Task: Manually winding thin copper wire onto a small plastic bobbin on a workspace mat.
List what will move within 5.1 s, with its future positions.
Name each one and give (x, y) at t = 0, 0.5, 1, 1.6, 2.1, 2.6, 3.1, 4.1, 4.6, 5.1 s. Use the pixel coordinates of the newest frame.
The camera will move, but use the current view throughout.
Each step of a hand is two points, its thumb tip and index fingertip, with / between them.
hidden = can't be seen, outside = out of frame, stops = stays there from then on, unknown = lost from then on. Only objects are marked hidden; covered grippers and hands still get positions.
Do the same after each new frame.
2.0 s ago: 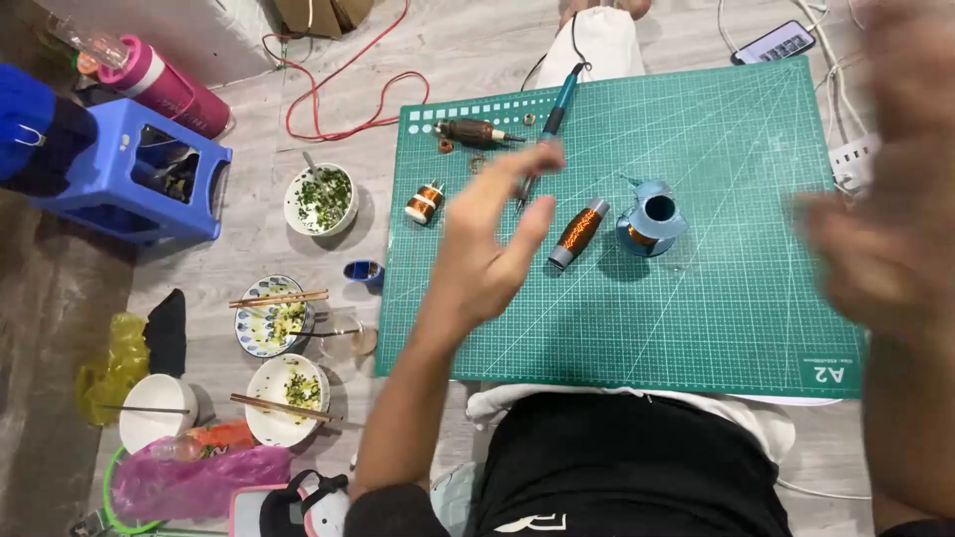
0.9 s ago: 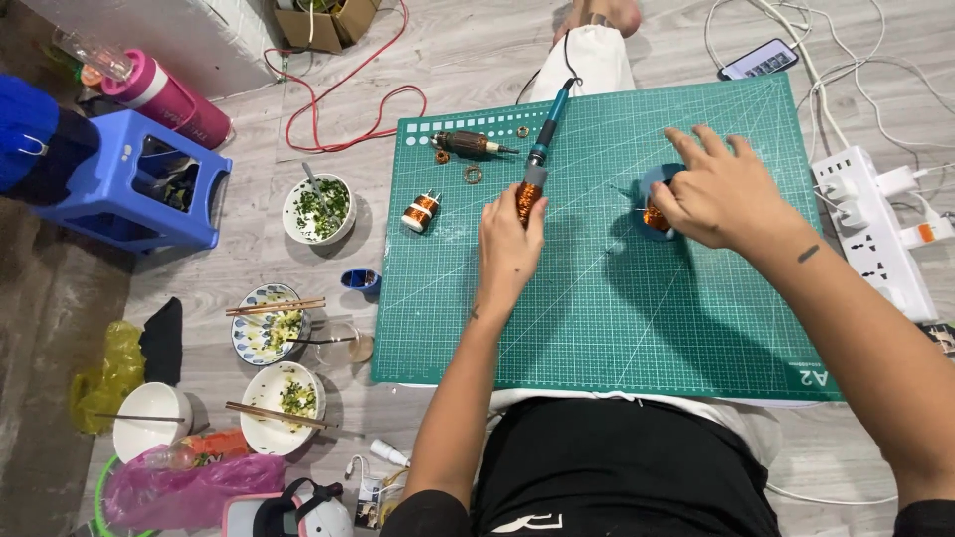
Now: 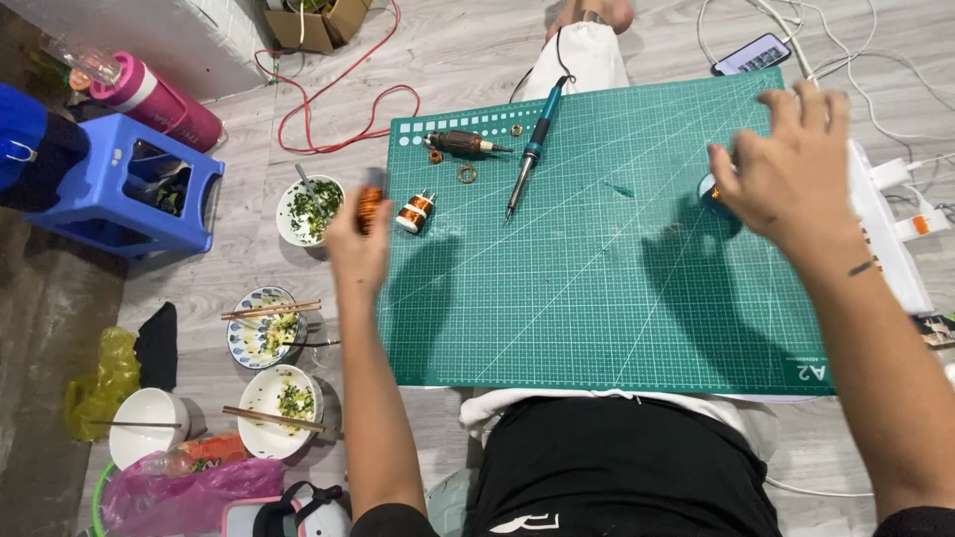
grey tube bobbin wound with copper wire: (369, 204) (570, 230) (586, 252) (583, 248) (590, 268) (584, 200) (589, 215) (596, 201) (594, 197) (603, 207)
blue flanged spool of copper wire: (722, 194) (734, 186) (734, 186) (734, 186) (734, 186) (734, 186) (699, 200) (658, 211) (652, 216) (653, 220)
left hand: (385, 203)/(368, 184) (581, 240)/(575, 206) (584, 270)/(586, 235) (568, 270)/(572, 238) (576, 285)/(579, 250) (585, 229)/(592, 173) (569, 227)/(591, 188) (607, 228)/(606, 181) (602, 215)/(598, 177) (610, 222)/(602, 182)
right hand: (710, 154)/(744, 174) (604, 253)/(586, 250) (619, 282)/(628, 295) (621, 304)/(610, 306) (621, 304)/(620, 304) (614, 211)/(618, 229) (609, 213)/(614, 213) (633, 194)/(636, 194) (631, 207)/(633, 206) (631, 213)/(640, 214)

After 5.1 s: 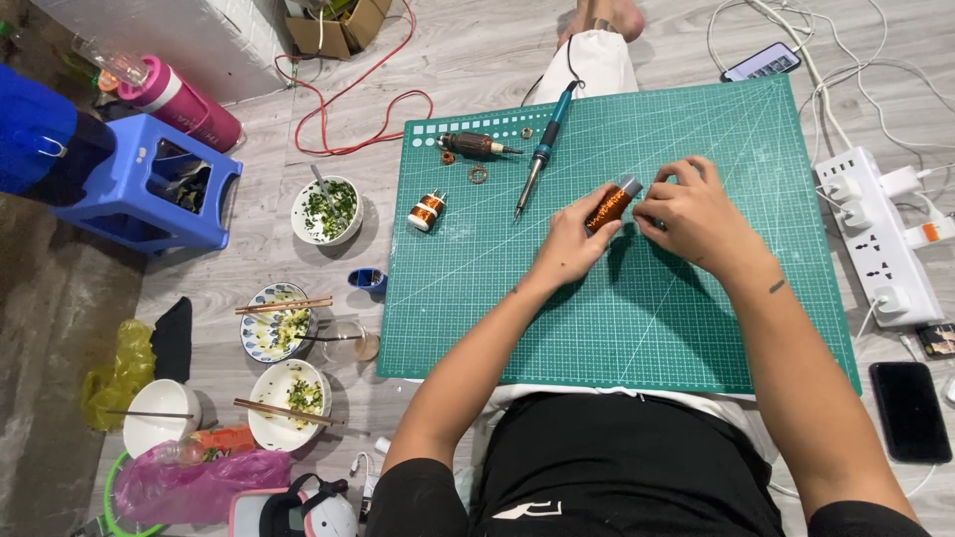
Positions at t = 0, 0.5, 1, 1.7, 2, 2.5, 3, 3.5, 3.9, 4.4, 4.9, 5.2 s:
grey tube bobbin wound with copper wire: (610, 207) (615, 214) (613, 212) (615, 214) (617, 214) (623, 223) (626, 230) (623, 243) (618, 241) (540, 221) (320, 206) (275, 210)
blue flanged spool of copper wire: (660, 218) (657, 216) (658, 214) (656, 214) (656, 212) (658, 211) (662, 207) (659, 207) (666, 208) (685, 191) (726, 188) (722, 199)
left hand: (617, 222)/(610, 183) (612, 233)/(614, 190) (611, 228)/(610, 186) (613, 232)/(615, 188) (613, 233)/(617, 191) (617, 242)/(624, 205) (612, 248)/(625, 214) (615, 253)/(639, 223) (622, 260)/(642, 225) (552, 239)/(553, 197) (340, 213)/(333, 194) (286, 212)/(270, 191)
right hand: (639, 213)/(647, 214) (636, 216)/(646, 217) (639, 218)/(654, 218) (640, 221)/(654, 218) (643, 225)/(652, 219) (644, 224)/(652, 219) (645, 226)/(655, 216) (648, 229)/(637, 198) (661, 237)/(671, 207) (671, 202)/(698, 194) (714, 183)/(738, 197) (707, 192)/(740, 209)

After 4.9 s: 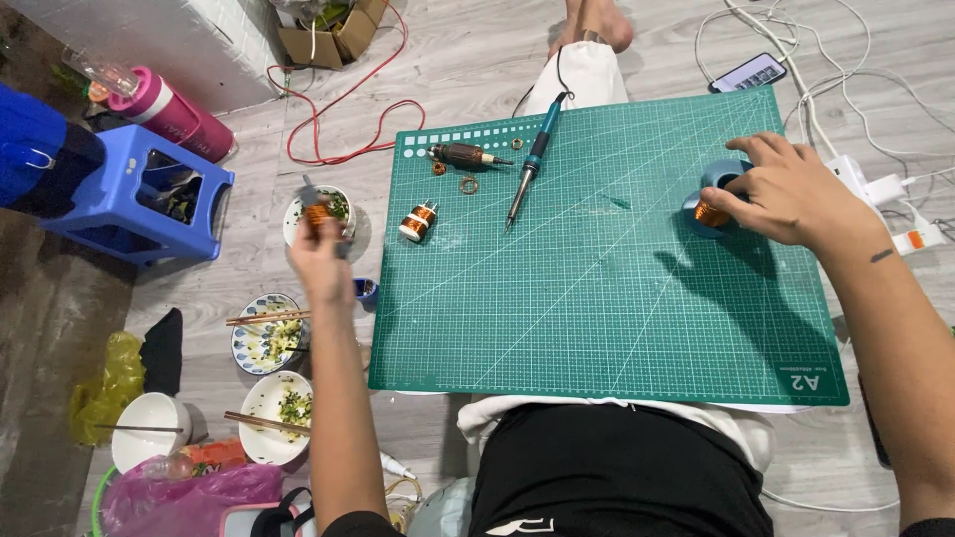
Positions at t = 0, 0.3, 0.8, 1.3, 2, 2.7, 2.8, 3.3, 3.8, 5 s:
grey tube bobbin wound with copper wire: (316, 215) (272, 219) (554, 236) (548, 228) (586, 284) (580, 308) (564, 278) (589, 269) (575, 231) (588, 240)
blue flanged spool of copper wire: (718, 200) (713, 212) (713, 220) stops
left hand: (337, 222)/(329, 203) (283, 221)/(267, 200) (564, 250)/(564, 203) (554, 244)/(554, 203) (560, 280)/(576, 255) (570, 308)/(571, 285) (571, 295)/(563, 267) (578, 274)/(588, 245) (579, 247)/(569, 223) (573, 251)/(584, 219)
right hand: (706, 196)/(730, 209) (699, 204)/(732, 221) (585, 265)/(570, 204) (598, 265)/(576, 258) (617, 286)/(597, 280) (607, 254)/(594, 261) (602, 256)/(595, 266) (611, 239)/(600, 240) (596, 247)/(618, 257) (606, 246)/(609, 243)

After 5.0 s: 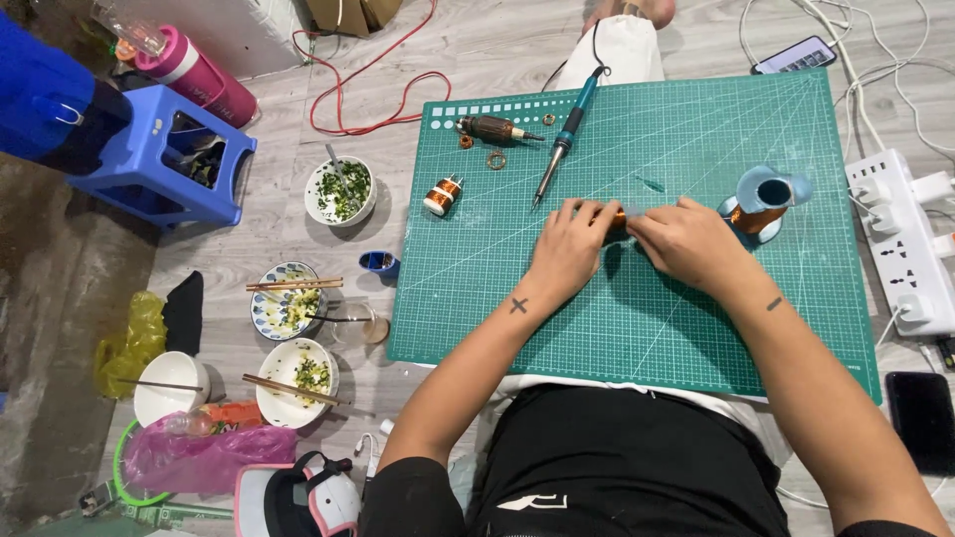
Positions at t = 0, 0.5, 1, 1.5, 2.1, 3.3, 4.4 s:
grey tube bobbin wound with copper wire: (615, 222) (625, 244) (612, 218) (618, 221) (612, 234) stops
pink plastic bag: (203, 455) (203, 455) (203, 455) (203, 455) (203, 455) (169, 457) (302, 398)
left hand: (598, 233)/(613, 199) (610, 247)/(640, 218) (627, 233)/(627, 189) (616, 242)/(621, 190) (584, 261)/(584, 206) (164, 489)/(151, 486) (272, 425)/(247, 427)
right hand: (635, 228)/(638, 225) (655, 225)/(652, 206) (626, 226)/(637, 227) (619, 233)/(638, 204) (625, 249)/(641, 222) stops

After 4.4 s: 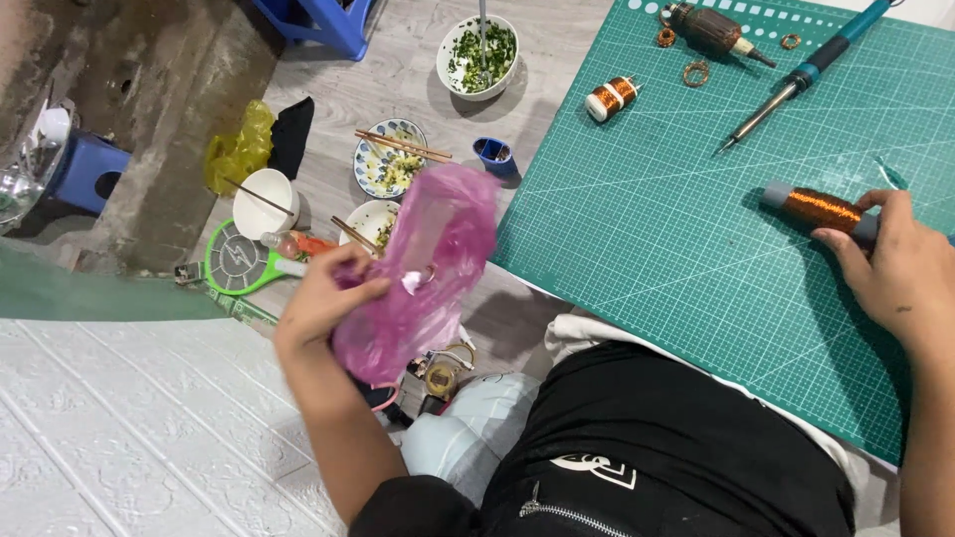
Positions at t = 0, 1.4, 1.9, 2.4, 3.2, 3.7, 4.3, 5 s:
grey tube bobbin wound with copper wire: (824, 210) (842, 205) (839, 205) (840, 217) (837, 211) stops
pink plastic bag: (422, 273) (473, 279) (473, 279) (473, 279) (473, 279) (464, 275) (462, 274) (470, 277)
right hand: (827, 233)/(876, 204) (847, 231)/(895, 198) (847, 231)/(895, 198) (848, 241)/(894, 208) (837, 235)/(888, 202) (839, 235)/(892, 200) (835, 238)/(887, 208) (839, 239)/(888, 210)

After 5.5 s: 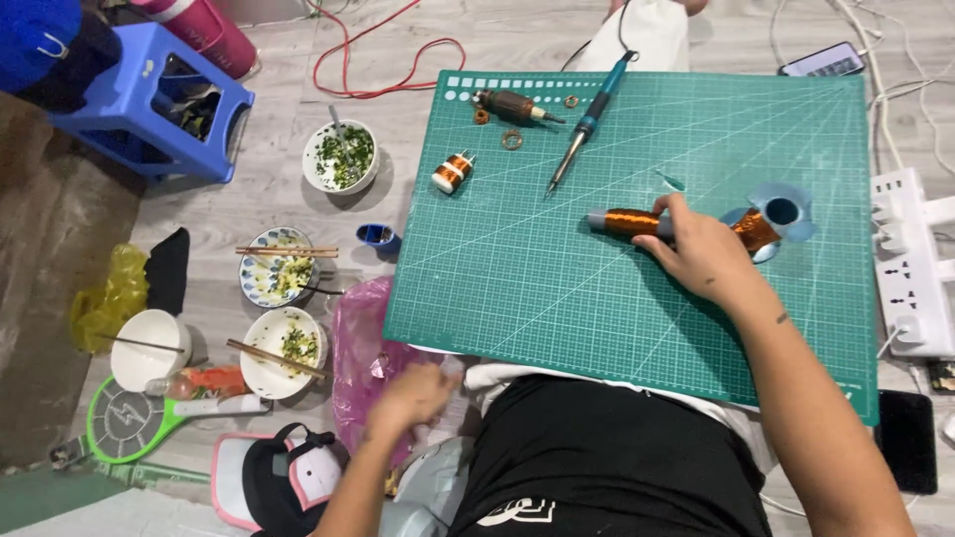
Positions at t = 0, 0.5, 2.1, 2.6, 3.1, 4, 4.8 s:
pink plastic bag: (373, 358) (373, 358) (183, 445) (187, 464) stops
left hand: (450, 374)/(433, 398) (468, 402)/(468, 400) (140, 478)/(104, 489) unknown
right hand: (644, 239)/(660, 213) (642, 241)/(660, 212) (646, 242)/(666, 208) (645, 238)/(665, 204) (652, 238)/(665, 212) (645, 235)/(658, 207) (672, 216)/(676, 211)

